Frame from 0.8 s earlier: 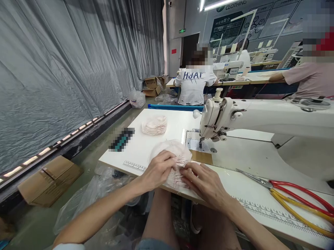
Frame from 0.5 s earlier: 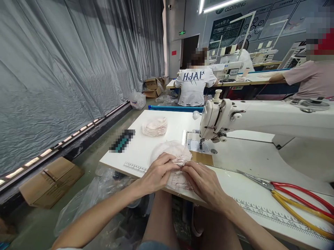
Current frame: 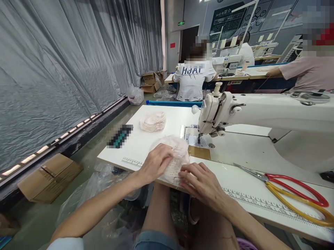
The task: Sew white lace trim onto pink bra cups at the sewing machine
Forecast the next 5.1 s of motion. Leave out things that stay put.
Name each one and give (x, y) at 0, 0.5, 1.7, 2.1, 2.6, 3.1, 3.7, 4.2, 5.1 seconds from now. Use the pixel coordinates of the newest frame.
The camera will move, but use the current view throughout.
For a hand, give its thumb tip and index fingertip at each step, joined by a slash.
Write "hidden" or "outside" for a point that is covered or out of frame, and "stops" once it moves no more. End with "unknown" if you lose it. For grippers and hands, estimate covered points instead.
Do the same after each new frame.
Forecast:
left hand: (170, 157)/(174, 157) (175, 173)/(180, 170) (167, 166)/(180, 170) (180, 176)/(182, 170) (174, 152)/(169, 157) (175, 158)/(170, 159) (166, 157)/(173, 160) (164, 158)/(175, 158) (170, 154)/(169, 158)
right hand: (183, 177)/(181, 176) (184, 171)/(180, 173) (185, 176)/(184, 180) (185, 170)/(183, 174) (177, 173)/(178, 174) (183, 167)/(179, 168) (182, 160)/(178, 159) (183, 170)/(177, 170) (182, 161)/(180, 155)

